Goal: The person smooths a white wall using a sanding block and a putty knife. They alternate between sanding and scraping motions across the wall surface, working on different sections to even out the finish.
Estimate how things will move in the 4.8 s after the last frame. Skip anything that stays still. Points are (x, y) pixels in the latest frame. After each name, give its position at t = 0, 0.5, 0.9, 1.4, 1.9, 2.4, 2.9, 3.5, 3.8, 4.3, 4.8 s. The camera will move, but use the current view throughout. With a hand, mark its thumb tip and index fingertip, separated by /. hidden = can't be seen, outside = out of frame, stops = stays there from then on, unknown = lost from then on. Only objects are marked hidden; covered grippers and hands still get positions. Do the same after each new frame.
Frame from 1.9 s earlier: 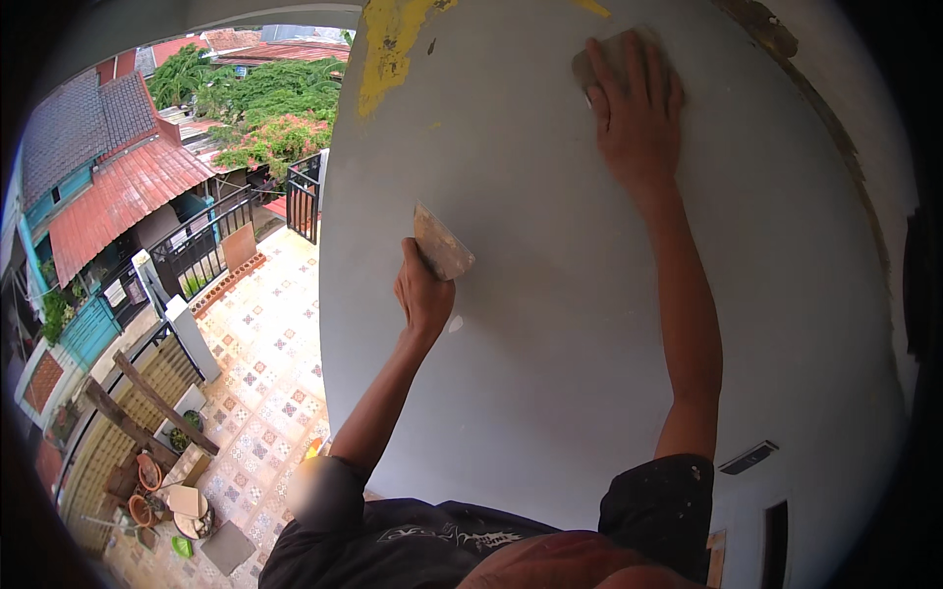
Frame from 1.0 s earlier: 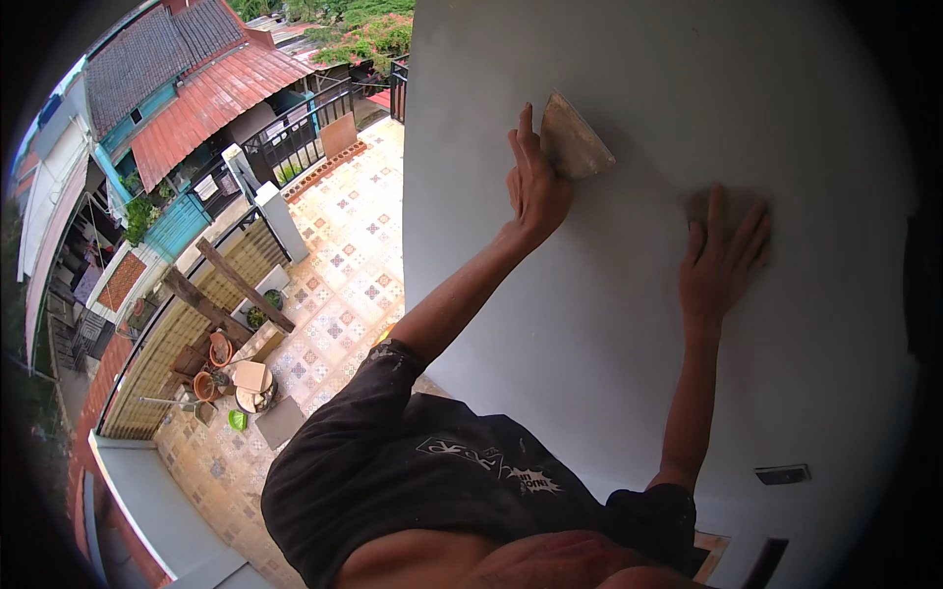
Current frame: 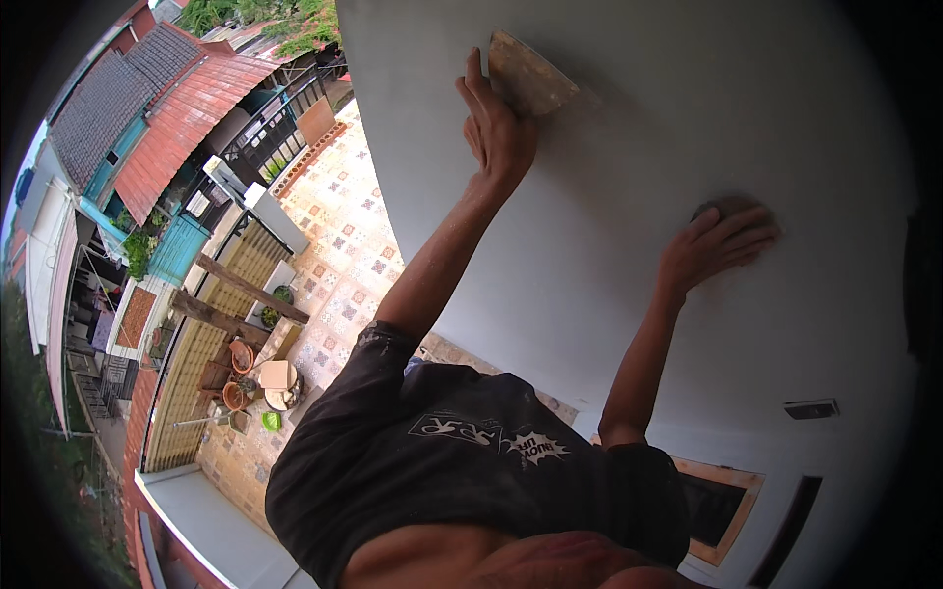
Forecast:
worn flat putty knife: (529, 78) (498, 77) (482, 70) (581, 152) (590, 174) (589, 172) (596, 169) (635, 222) (641, 227) (663, 227) (665, 229)
gray-brown sandpaper pad: (732, 225) (717, 218) (695, 251) (753, 312) (776, 326) (800, 305) (775, 280) (689, 314) (707, 300) (715, 314) (729, 297)
left hand: (508, 112)/(471, 55) (498, 112)/(465, 55) (518, 93)/(453, 53) (585, 160)/(574, 111) (589, 180)/(592, 133) (590, 178)/(589, 136) (591, 177)/(592, 140) (622, 219)/(645, 186) (623, 221)/(648, 188) stops
right hand: (701, 215)/(743, 216) (666, 215)/(705, 213) (674, 239)/(713, 238) (732, 298)/(753, 314) (754, 317)/(770, 337) (774, 291)/(797, 309) (733, 272)/(765, 287) (679, 288)/(709, 285) (691, 289)/(722, 284) (694, 303)/(722, 293) (698, 307)/(725, 292)

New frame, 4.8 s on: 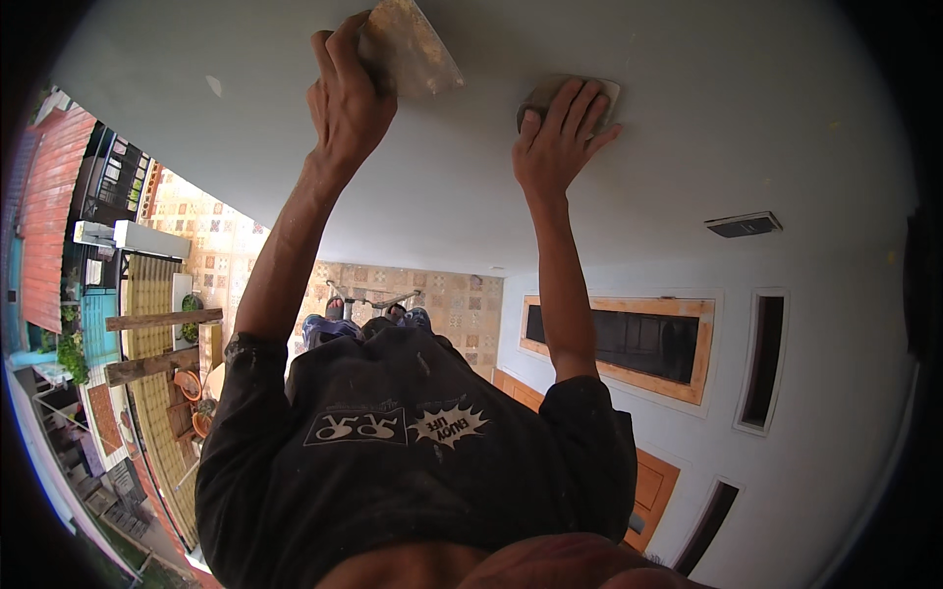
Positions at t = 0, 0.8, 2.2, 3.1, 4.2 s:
worn flat putty knife: (413, 49) (405, 49) (274, 121) (227, 132) (254, 136)
gray-brown sandpaper pad: (569, 105) (555, 139) (675, 10) (434, 80) (412, 133)
left hand: (370, 69)/(359, 16) (373, 72)/(356, 20) (281, 145)/(246, 118) (242, 152)/(214, 126) (263, 133)/(244, 120)
right hand: (528, 127)/(562, 102) (534, 124)/(574, 102) (603, 2)/(691, 12) (397, 115)/(419, 83) (372, 141)/(404, 108)

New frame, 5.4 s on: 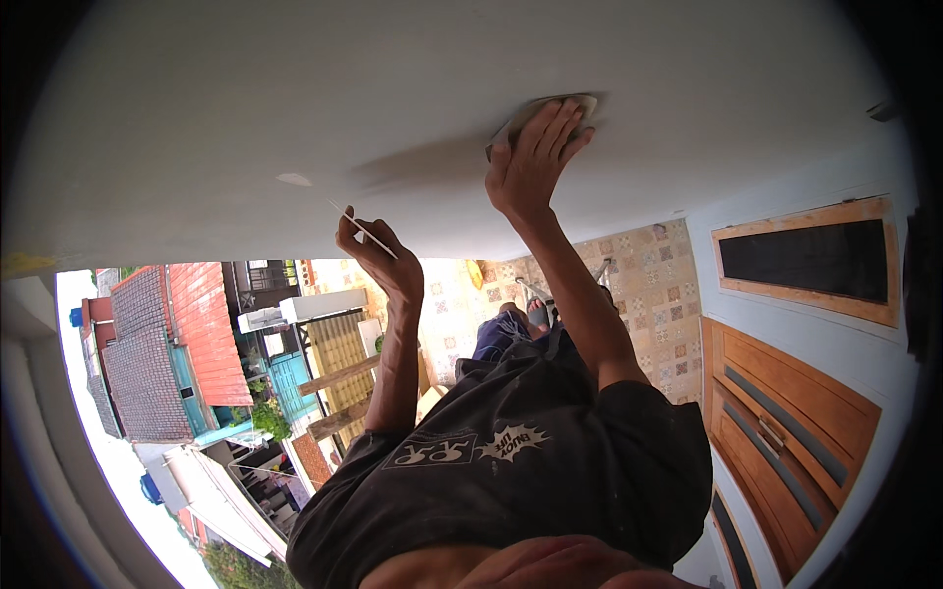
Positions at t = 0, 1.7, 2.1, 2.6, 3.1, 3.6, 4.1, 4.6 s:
worn flat putty knife: (367, 234) (364, 299) (365, 324) (363, 301) (349, 250) (330, 238) (314, 251) (310, 255)
gray-brown sandpaper pad: (542, 125) outside (306, 2) (230, 125) (147, 164) (158, 206) (150, 214) (152, 219)
left hand: (379, 224)/(355, 210) (367, 292)/(341, 288) (369, 313)/(346, 316) (378, 301)/(336, 309) (372, 254)/(329, 257) (349, 240)/(315, 246) (322, 241)/(305, 253) (316, 247)/(309, 256)
right hand: (493, 148)/(543, 108) (474, 38)/outside (365, 40)/(282, 21) (278, 133)/(206, 136) (193, 161)/(129, 185) (194, 208)/(154, 234) (185, 212)/(151, 228) (183, 214)/(153, 221)

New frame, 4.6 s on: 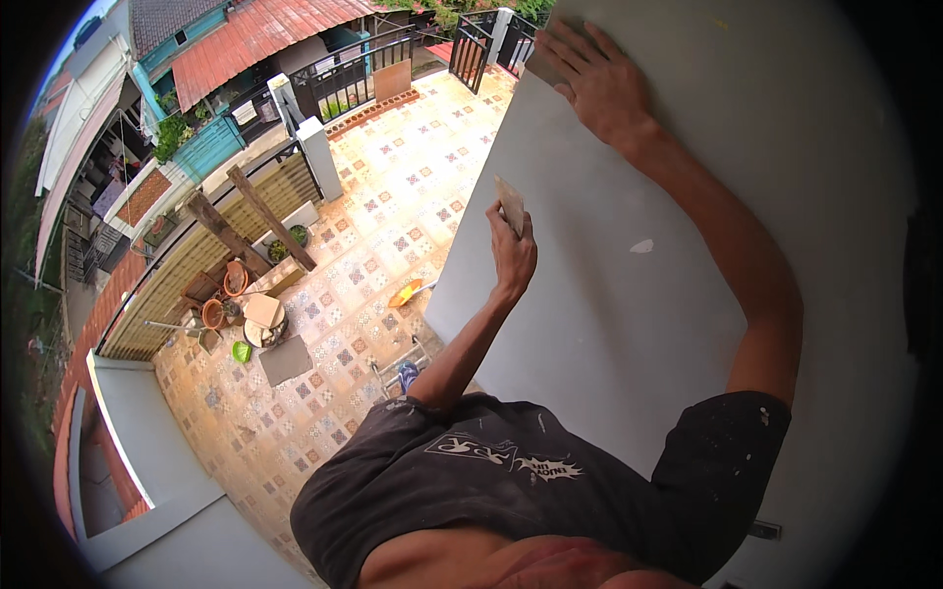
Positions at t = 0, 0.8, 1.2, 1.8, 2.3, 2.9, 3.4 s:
gray-brown sandpaper pad: (560, 49) (533, 62) (550, 22) (524, 97) (576, 109) outside outside
right hand: (567, 90)/(554, 48) (537, 80)/(522, 47) (534, 53)/(539, 28) (532, 125)/(518, 91) (591, 109)/(567, 58) outside outside

